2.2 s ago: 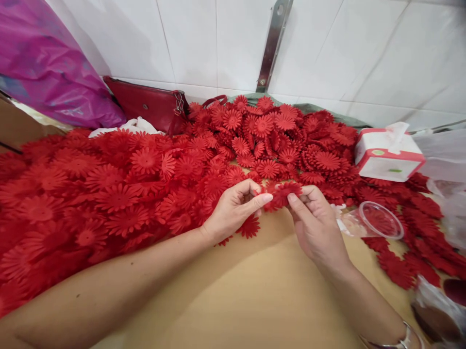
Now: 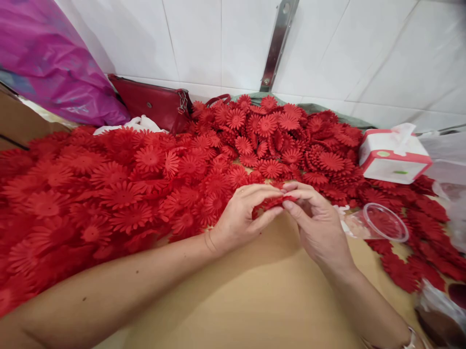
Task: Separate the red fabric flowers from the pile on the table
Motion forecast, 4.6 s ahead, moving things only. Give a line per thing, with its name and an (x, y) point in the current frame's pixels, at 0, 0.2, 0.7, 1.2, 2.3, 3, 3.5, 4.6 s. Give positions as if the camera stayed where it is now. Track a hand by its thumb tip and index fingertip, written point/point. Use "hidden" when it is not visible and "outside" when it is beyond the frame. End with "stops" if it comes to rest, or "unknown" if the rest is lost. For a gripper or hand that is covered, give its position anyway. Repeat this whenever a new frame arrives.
stack of red fabric flowers: (273, 202) (276, 197) (278, 194) (291, 192) (321, 211) (299, 223) (306, 224) (275, 204)
left hand: (280, 209)/(285, 198) (278, 204)/(273, 209) (285, 207)/(258, 215) (267, 191)/(267, 183) (268, 195)/(265, 179) (263, 188)/(262, 179) (260, 185)/(265, 182) (271, 209)/(286, 197)
right hand: (285, 202)/(287, 197) (281, 204)/(283, 195) (284, 200)/(286, 204) (297, 192)/(301, 194) (319, 187)/(305, 197) (281, 200)/(276, 194) (294, 199)/(293, 207) unknown

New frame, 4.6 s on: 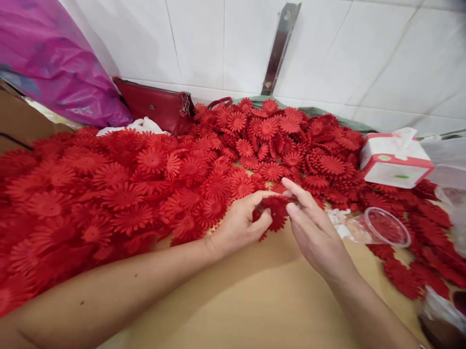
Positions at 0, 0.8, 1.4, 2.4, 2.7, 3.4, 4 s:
stack of red fabric flowers: (275, 207) (276, 200) (280, 194) (294, 194) (301, 202) (276, 222) (274, 227)
left hand: (271, 212)/(286, 200) (282, 209)/(276, 210) (277, 200)/(263, 212) (262, 171)/(252, 187) (258, 143)/(239, 164) (287, 244)/(287, 220) (261, 227)/(262, 236)

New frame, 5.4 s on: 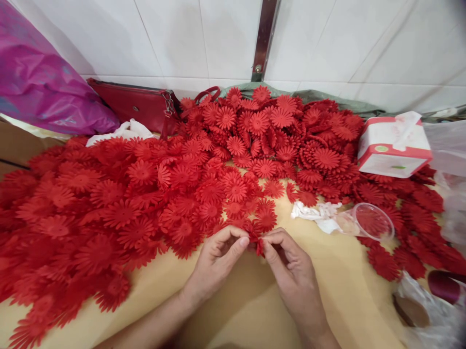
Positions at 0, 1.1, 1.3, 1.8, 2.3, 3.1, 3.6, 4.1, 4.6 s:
stack of red fabric flowers: (255, 238) (255, 241) (258, 243) (267, 236) (299, 228) (257, 237) (248, 235) (290, 230) (268, 261)
red fabric flower: hidden hidden hidden (249, 236) (234, 226) hidden hidden hidden hidden
left hand: (249, 238)/(251, 247) (246, 237)/(249, 245) (251, 243)/(252, 244) (240, 231)/(239, 239) (225, 225)/(227, 227) (246, 237)/(247, 240) (253, 243)/(245, 249) (228, 233)/(209, 204) (255, 277)/(269, 274)
right hand: (263, 242)/(260, 252) (262, 242)/(259, 246) (264, 242)/(262, 250) (284, 234)/(277, 239) (310, 230)/(303, 233) (270, 238)/(264, 239) (257, 246)/(255, 245) (290, 230)/(300, 221) (268, 239)/(275, 216)

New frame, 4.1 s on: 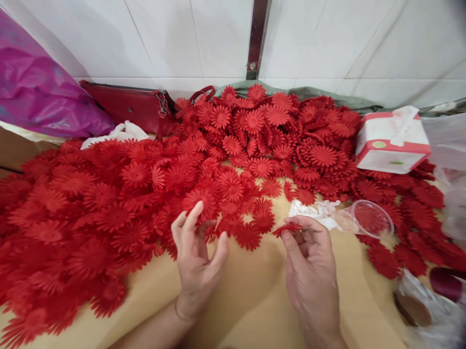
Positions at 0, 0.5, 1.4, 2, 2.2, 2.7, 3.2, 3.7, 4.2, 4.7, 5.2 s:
stack of red fabric flowers: (288, 230) (264, 262) (254, 235) (248, 247) (259, 246) (293, 228) (238, 227) (248, 236) (251, 239) (249, 236) (252, 241)
left hand: (224, 234)/(204, 205) (251, 279)/(265, 276) (248, 239)/(248, 229) (249, 245)/(242, 252) (254, 249)/(247, 248) (233, 227)/(230, 231) (230, 226)/(229, 230) (249, 243)/(238, 244) (249, 241)/(244, 246) stops
right hand: (287, 230)/(297, 221) (265, 240)/(272, 216) (262, 245)/(266, 235) (256, 248)/(254, 245) (270, 244)/(267, 243) (300, 231)/(299, 230) (295, 237)/(289, 227) (249, 249)/(250, 243) (256, 244)/(255, 242) (251, 245)/(252, 241) (259, 242)/(260, 241)

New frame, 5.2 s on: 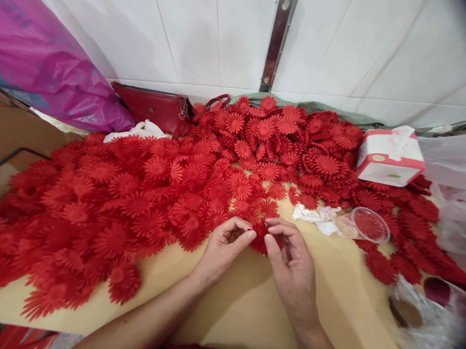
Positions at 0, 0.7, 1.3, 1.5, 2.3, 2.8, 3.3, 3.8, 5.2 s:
stack of red fabric flowers: (260, 235) (271, 234) (270, 234) (259, 237) (257, 231) (256, 234) (256, 237) (258, 238) (281, 237)
left hand: (259, 232)/(251, 237) (241, 225)/(239, 232) (241, 228)/(249, 222) (252, 233)/(251, 234) (253, 234)/(246, 215) (254, 233)/(245, 240) (255, 235)/(253, 244) (254, 233)/(253, 242) (228, 214)/(230, 222)
right hand: (266, 236)/(266, 236) (290, 229)/(287, 231) (283, 230)/(280, 232) (268, 238)/(264, 234) (266, 237)/(274, 223) (261, 242)/(264, 234) (264, 239)/(261, 234) (269, 237)/(265, 239) (302, 223)/(287, 219)

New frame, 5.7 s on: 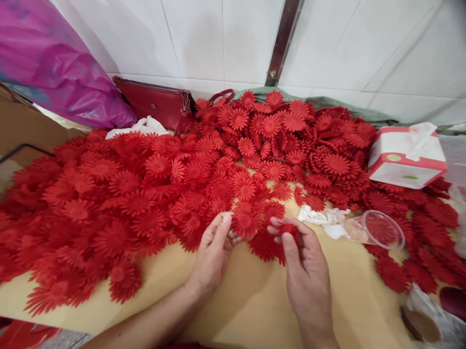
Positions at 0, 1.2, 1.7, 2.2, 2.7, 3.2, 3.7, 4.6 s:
stack of red fabric flowers: (288, 234) (265, 243) (259, 230) (257, 237) (262, 241) (267, 235) (252, 225) (241, 216)
red fabric flower: hidden hidden hidden hidden hidden (278, 234) (286, 226) hidden
left hand: (231, 216)/(235, 224) (259, 236)/(259, 245) (244, 226)/(247, 233) (253, 231)/(252, 239) (261, 239)/(259, 240) (252, 230)/(252, 240) (240, 221)/(239, 229) (231, 217)/(234, 223)
right hand: (285, 234)/(286, 220) (275, 240)/(271, 241) (308, 232)/(303, 233) (263, 243)/(264, 236) (269, 241)/(266, 247) (285, 235)/(284, 238) (304, 229)/(296, 226) (256, 220)/(251, 215)

